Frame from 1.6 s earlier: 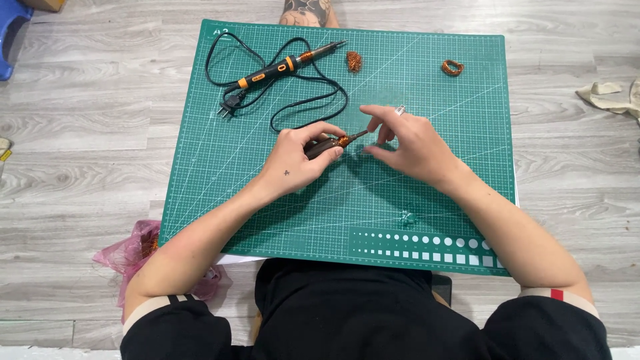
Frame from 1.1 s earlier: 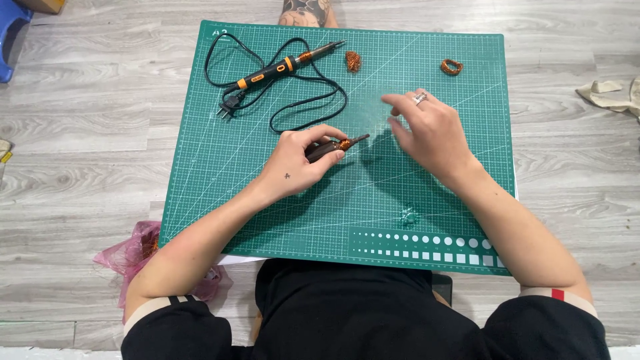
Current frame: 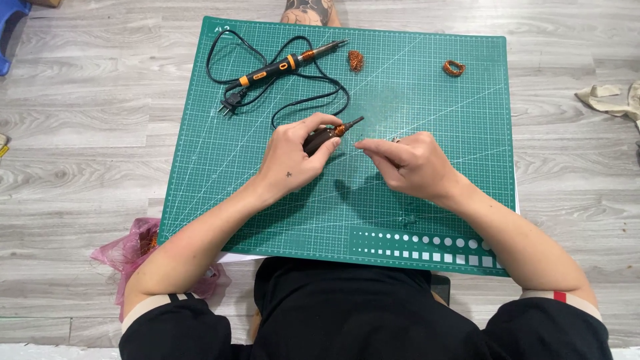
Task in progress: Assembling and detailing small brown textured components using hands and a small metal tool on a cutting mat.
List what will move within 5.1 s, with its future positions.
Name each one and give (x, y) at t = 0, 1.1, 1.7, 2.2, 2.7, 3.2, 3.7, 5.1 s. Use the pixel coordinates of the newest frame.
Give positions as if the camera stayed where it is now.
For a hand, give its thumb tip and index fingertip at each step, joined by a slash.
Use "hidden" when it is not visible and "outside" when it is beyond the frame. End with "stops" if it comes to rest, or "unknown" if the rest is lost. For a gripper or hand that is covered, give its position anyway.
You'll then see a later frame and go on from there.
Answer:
brown-handled metal tool wrapped with copper wire: (333, 134) (351, 179) (341, 146) (357, 175) (347, 156) (346, 146) (354, 174) (350, 160)
left hand: (333, 141)/(341, 125) (352, 184)/(360, 171) (340, 150)/(351, 137) (353, 177)/(367, 167) (344, 160)/(356, 150) (341, 148)/(354, 132) (357, 180)/(368, 159) (352, 167)/(359, 156)
right hand: (370, 144)/(359, 147) (369, 158)/(367, 155) (370, 148)/(365, 147) (373, 152)/(365, 149) (364, 155)/(365, 158) (369, 145)/(363, 150) (364, 152)/(373, 153) (368, 151)/(369, 154)

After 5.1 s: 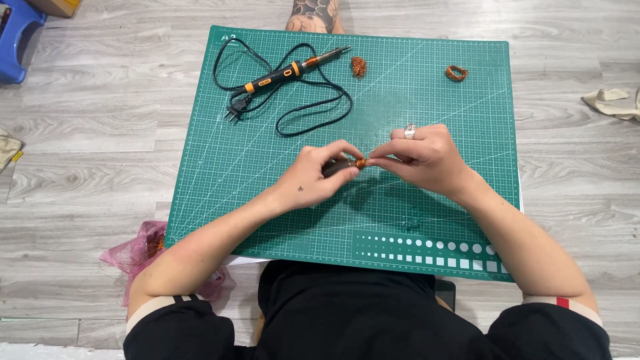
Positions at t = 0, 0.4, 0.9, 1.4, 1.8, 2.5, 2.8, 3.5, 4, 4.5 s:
brown-handled metal tool wrapped with copper wire: (353, 164) (340, 137) (343, 137) (343, 138) (339, 133) (354, 171) (359, 185) (348, 157) (356, 169) (358, 188)
left hand: (355, 171)/(362, 159) (338, 140)/(345, 125) (339, 139)/(348, 124) (339, 141)/(348, 126) (336, 138)/(343, 123) (355, 175)/(367, 162) (356, 195)/(363, 154) (348, 163)/(357, 150) (353, 172)/(365, 161) (358, 196)/(365, 175)
right hand: (371, 155)/(371, 158) (369, 148)/(359, 156) (378, 144)/(360, 147) (386, 137)/(366, 140) (381, 146)/(358, 147) (383, 142)/(365, 145) (375, 146)/(368, 147) (370, 152)/(373, 161) (368, 152)/(365, 155) (363, 164)/(372, 165)

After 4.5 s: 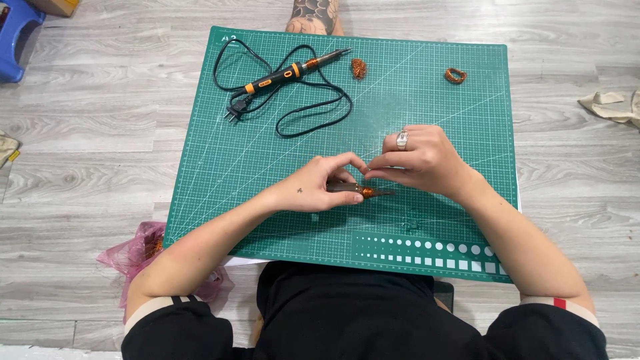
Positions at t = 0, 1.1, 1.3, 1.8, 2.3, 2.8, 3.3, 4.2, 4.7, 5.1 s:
brown-handled metal tool wrapped with copper wire: (359, 190) (355, 160) (359, 177) (360, 186) (355, 177) (351, 167) (345, 152) (342, 146) (342, 146) (347, 154)
left hand: (359, 198)/(366, 177) (354, 165)/(363, 150) (357, 179)/(370, 169) (361, 194)/(366, 174) (357, 185)/(364, 173) (351, 174)/(361, 161) (347, 158)/(354, 144) (346, 152)/(353, 134) (346, 151)/(353, 135) (349, 160)/(357, 141)
right hand: (364, 166)/(373, 167) (373, 159)/(371, 165) (375, 164)/(374, 166) (370, 167)/(375, 169) (366, 164)/(375, 170) (369, 163)/(376, 167) (372, 160)/(363, 158) (378, 152)/(359, 152) (379, 152)/(358, 151) (380, 150)/(368, 154)

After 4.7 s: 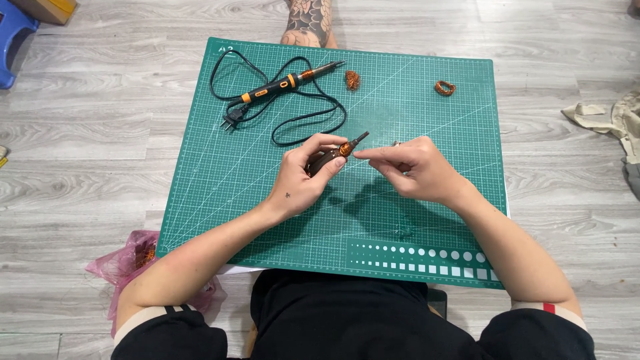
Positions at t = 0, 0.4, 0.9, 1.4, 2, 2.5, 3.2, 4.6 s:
brown-handled metal tool wrapped with copper wire: (338, 152) (343, 160) (354, 182) (357, 196) (341, 152) (336, 145) (356, 191) (359, 193)
left hand: (342, 157)/(348, 142) (344, 166)/(353, 147) (353, 190)/(358, 158) (359, 205)/(367, 185) (341, 158)/(346, 143) (331, 144)/(338, 131) (356, 200)/(367, 175) (359, 199)/(372, 180)
right hand: (373, 158)/(354, 157) (374, 156)/(363, 160) (370, 162)/(372, 164) (367, 163)/(375, 169) (369, 158)/(371, 163) (368, 154)/(362, 158) (368, 157)/(373, 161) (369, 163)/(371, 168)

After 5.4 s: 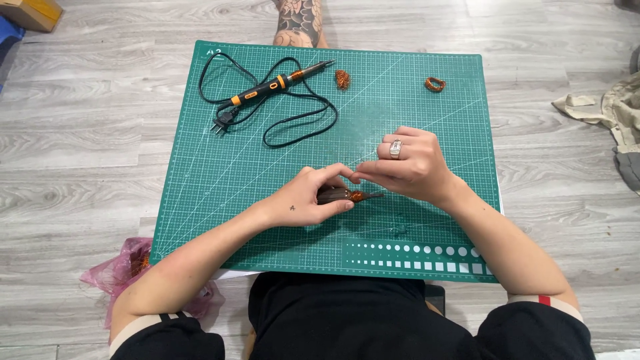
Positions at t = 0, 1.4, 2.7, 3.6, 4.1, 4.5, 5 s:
brown-handled metal tool wrapped with copper wire: (348, 195) (335, 155) (350, 184) (343, 165) (355, 190) (352, 190) (338, 157)
left hand: (350, 204)/(359, 184) (333, 157)/(338, 144) (355, 193)/(362, 180) (343, 169)/(351, 154) (357, 200)/(364, 183) (358, 201)/(368, 186) (336, 162)/(344, 145)
right hand: (353, 166)/(365, 170) (364, 156)/(360, 160) (360, 162)/(378, 162) (361, 164)/(359, 166) (360, 160)/(367, 161) (355, 172)/(370, 169) (358, 157)/(363, 162)

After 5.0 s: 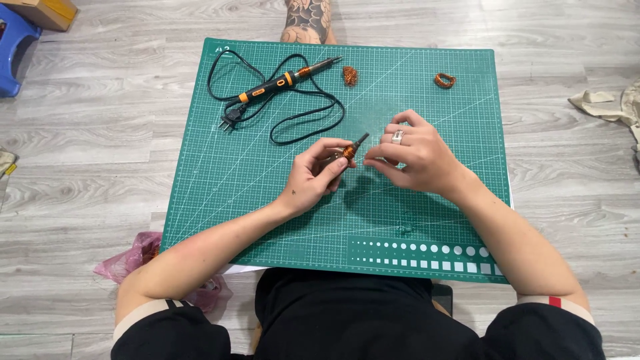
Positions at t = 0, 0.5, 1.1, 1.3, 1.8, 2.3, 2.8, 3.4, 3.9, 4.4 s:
brown-handled metal tool wrapped with copper wire: (345, 154) (350, 166) (354, 182) (355, 182) (357, 186) (358, 189) (358, 189) (358, 184) (350, 163) (346, 157)
left hand: (342, 159)/(351, 142) (347, 168)/(358, 154) (356, 185)/(366, 172) (355, 186)/(360, 169) (359, 193)/(363, 172) (361, 198)/(368, 181) (362, 200)/(369, 183) (363, 194)/(368, 180) (351, 169)/(355, 155) (347, 162)/(349, 148)
right hand: (365, 153)/(370, 159) (366, 156)/(372, 159) (364, 158)/(371, 159) (363, 157)/(374, 156) (365, 159)/(375, 161) (364, 167)/(375, 168) (363, 168)/(373, 168) (366, 164)/(377, 164) (366, 160)/(375, 162) (373, 160)/(374, 162)

